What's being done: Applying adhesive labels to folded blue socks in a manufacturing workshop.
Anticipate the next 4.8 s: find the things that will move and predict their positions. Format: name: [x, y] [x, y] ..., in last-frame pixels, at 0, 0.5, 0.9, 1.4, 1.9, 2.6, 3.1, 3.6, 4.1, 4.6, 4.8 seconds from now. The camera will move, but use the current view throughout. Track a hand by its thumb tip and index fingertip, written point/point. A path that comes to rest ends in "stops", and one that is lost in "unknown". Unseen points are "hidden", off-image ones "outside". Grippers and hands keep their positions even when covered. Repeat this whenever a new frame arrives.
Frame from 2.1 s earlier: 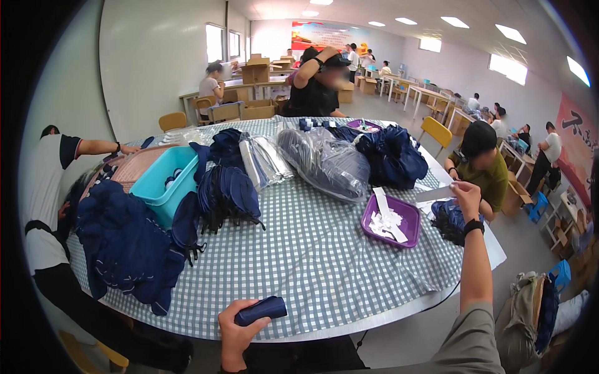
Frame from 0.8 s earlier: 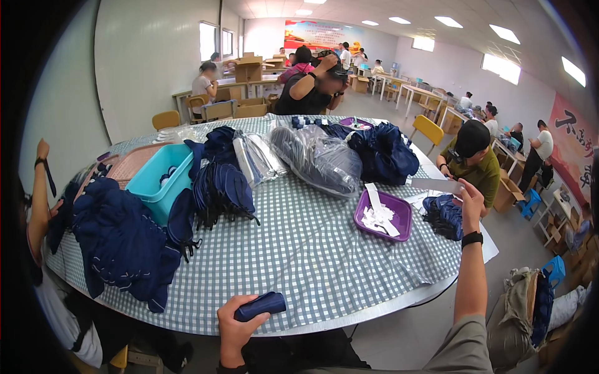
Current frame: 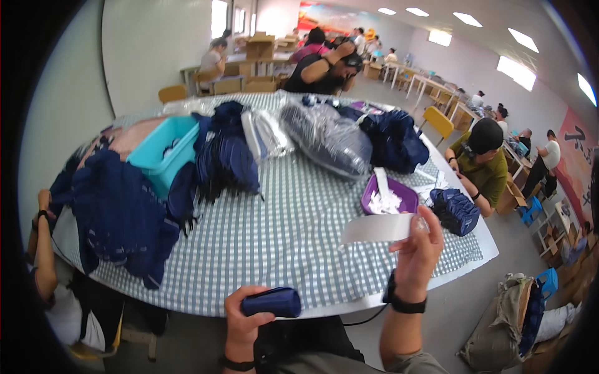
rolled navy blue fabric item: [271, 302] [281, 305] [256, 288] [248, 285] [270, 291] [276, 293] [276, 295] stops
white adhesive label strip: [378, 228] [294, 261] [288, 274] [281, 272] [271, 271] [284, 261] [281, 265] [277, 266] [273, 263] [261, 255] [255, 254]
left hand: [273, 317]/[266, 292] [271, 321]/[271, 285] [234, 299]/[246, 271] [235, 298]/[231, 270] [268, 303]/[254, 281] [278, 309]/[267, 284] [283, 308]/[269, 286] [282, 310]/[268, 290] [279, 307]/[267, 286] stops
right hand: [416, 222]/[413, 205] [331, 256]/[328, 236] [303, 277]/[309, 252] [309, 272]/[307, 251] [301, 288]/[298, 283] [289, 292]/[287, 278] [291, 292]/[285, 280] [286, 294]/[281, 281] [286, 308]/[280, 281] [286, 312]/[278, 288] [288, 312]/[278, 289]

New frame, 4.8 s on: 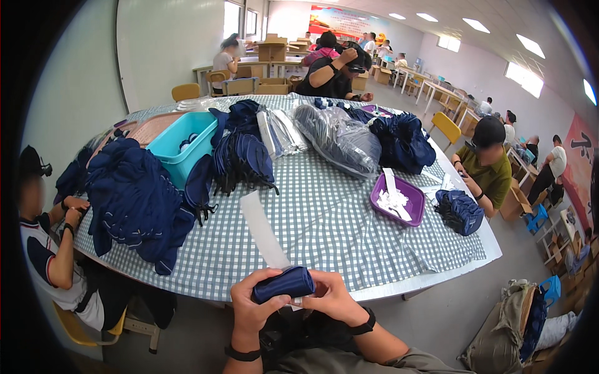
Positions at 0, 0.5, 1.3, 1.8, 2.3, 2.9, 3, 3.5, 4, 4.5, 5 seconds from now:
rolled navy blue fabric item: [284, 285] [277, 283] [278, 282] [279, 279] [288, 277] [299, 281] [300, 280] [304, 279] [299, 287] [302, 294] [302, 299]
white adhesive label strip: [268, 243] [259, 250] [256, 251] [259, 267] [288, 293] [289, 287] [283, 291] [289, 286] [296, 284] [287, 275] [303, 302]
left hand: [287, 295]/[279, 274] [280, 291]/[271, 272] [279, 291]/[265, 265] [281, 285]/[272, 270] [285, 280]/[279, 267] [295, 287]/[289, 273] [297, 286]/[289, 272] [298, 286]/[291, 275] [301, 291]/[294, 280] [302, 300]/[296, 285] [303, 305]/[297, 285]
right hand: [297, 301]/[289, 279] [292, 298]/[284, 280] [295, 289]/[287, 286] [296, 288]/[291, 292] [299, 291]/[295, 292] [304, 303]/[303, 299] [305, 305]/[301, 296] [308, 297]/[309, 282] [312, 296]/[313, 272] [312, 305]/[311, 278] [314, 304]/[311, 284]

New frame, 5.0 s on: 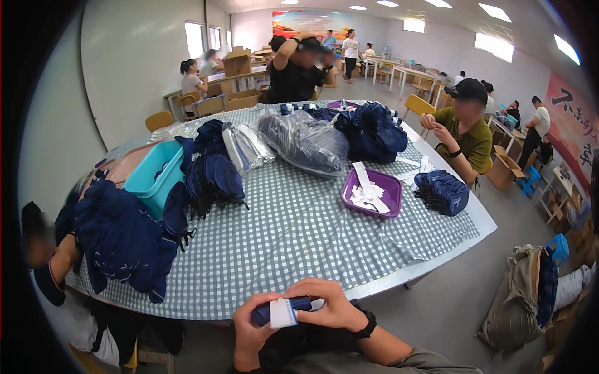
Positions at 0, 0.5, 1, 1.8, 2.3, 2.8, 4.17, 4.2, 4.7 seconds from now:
white adhesive label strip: [283, 312] [275, 308] [274, 320] [286, 307] [287, 293] [282, 316] [286, 311] [286, 311] [293, 311]
left hand: [283, 315]/[275, 297] [268, 311]/[270, 294] [274, 304]/[269, 298] [285, 305]/[282, 297] [288, 301]/[286, 298] [281, 304]/[281, 300] [292, 313]/[279, 300] [291, 313]/[279, 300] [295, 320]/[286, 302]
right hand: [293, 313]/[287, 294] [295, 305]/[286, 292] [291, 318]/[282, 300] [295, 305]/[292, 296] [298, 298]/[297, 291] [294, 314]/[289, 298] [298, 310]/[289, 299] [298, 311]/[289, 300] [298, 317]/[296, 300]

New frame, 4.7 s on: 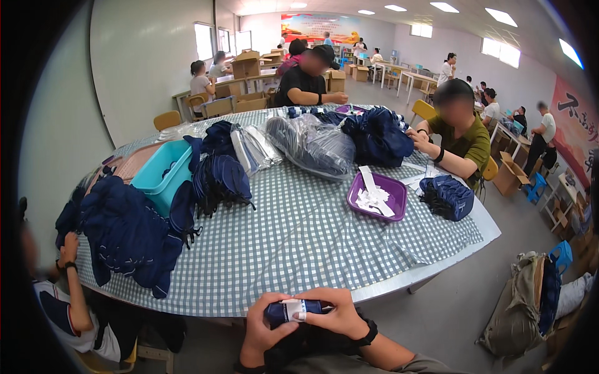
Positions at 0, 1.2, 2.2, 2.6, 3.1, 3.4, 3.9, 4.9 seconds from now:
white adhesive label strip: [295, 309] [285, 311] [288, 316] [294, 318] [298, 318] [297, 317] [292, 319] [295, 324]
left hand: [296, 319]/[288, 301] [287, 322]/[277, 303] [289, 324]/[282, 305] [293, 327]/[286, 307] [300, 327]/[294, 306] [303, 326]/[294, 304] [294, 327]/[289, 308] [298, 332]/[294, 315]
right hand: [299, 316]/[298, 299] [292, 315]/[292, 300] [298, 319]/[292, 308] [304, 311]/[298, 299] [307, 312]/[303, 304] [307, 312]/[304, 304] [304, 317]/[300, 304] [308, 327]/[295, 318]

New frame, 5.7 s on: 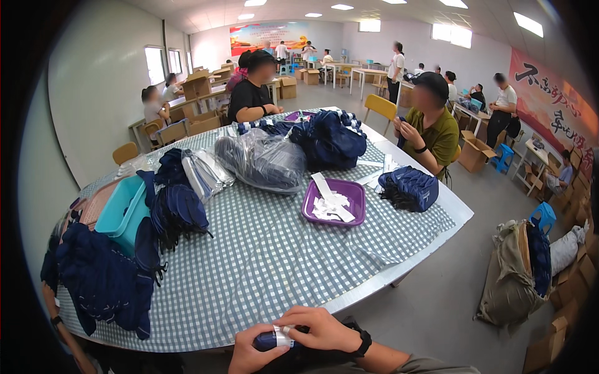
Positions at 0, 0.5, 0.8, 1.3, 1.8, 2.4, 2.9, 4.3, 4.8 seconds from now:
rolled navy blue fabric item: [280, 338] [284, 338] [284, 345] [295, 353] [300, 355] [297, 353] [294, 351] [289, 344] [243, 320]
white adhesive label strip: [283, 338] [288, 337] [289, 345] [300, 352] [306, 354] [305, 352] [304, 349] [295, 341] [240, 318]
small label backing scrap: hidden hidden hidden hidden hidden hidden hidden [302, 321] [311, 298]
left hand: [285, 348]/[278, 331] [291, 345]/[274, 320] [288, 352]/[270, 325] [299, 360]/[285, 329] [306, 364]/[296, 334] [304, 362]/[298, 341] [303, 360]/[297, 342] [297, 353]/[287, 334] [249, 329]/[238, 316]
right hand: [289, 332]/[276, 321] [282, 326]/[279, 323] [284, 336]/[279, 330] [302, 343]/[295, 338] [310, 344]/[301, 339] [309, 343]/[306, 337] [310, 345]/[303, 340] [305, 317]/[301, 314] [317, 301]/[310, 291]

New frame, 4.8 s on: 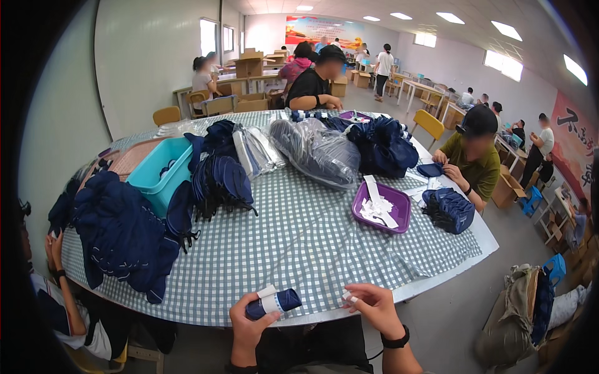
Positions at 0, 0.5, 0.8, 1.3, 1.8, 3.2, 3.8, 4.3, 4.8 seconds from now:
rolled navy blue fabric item: [272, 304] [283, 306] [286, 307] [286, 309] [281, 307] [280, 311] [281, 313] [280, 316] [284, 308]
white adhesive label strip: [271, 301] [285, 303] [288, 305] [289, 306] [281, 304] [281, 309] [282, 312] [279, 315] [284, 307]
small label backing scrap: [346, 295] [380, 264] [382, 231] hidden hidden hidden hidden hidden hidden
left hand: [278, 314]/[268, 299] [289, 316]/[278, 301] [291, 316]/[280, 300] [290, 318]/[280, 302] [283, 317]/[275, 299] [284, 317]/[277, 300] [284, 320]/[278, 300] [278, 321]/[275, 299] [286, 321]/[279, 298]
right hand: [351, 298]/[346, 287] [383, 265]/[380, 255] [388, 232]/[385, 225] [393, 200]/[389, 196] [344, 271]/[338, 263] [291, 316]/[284, 303] [299, 322]/[300, 324] [294, 327]/[285, 306] [298, 322]/[291, 294]

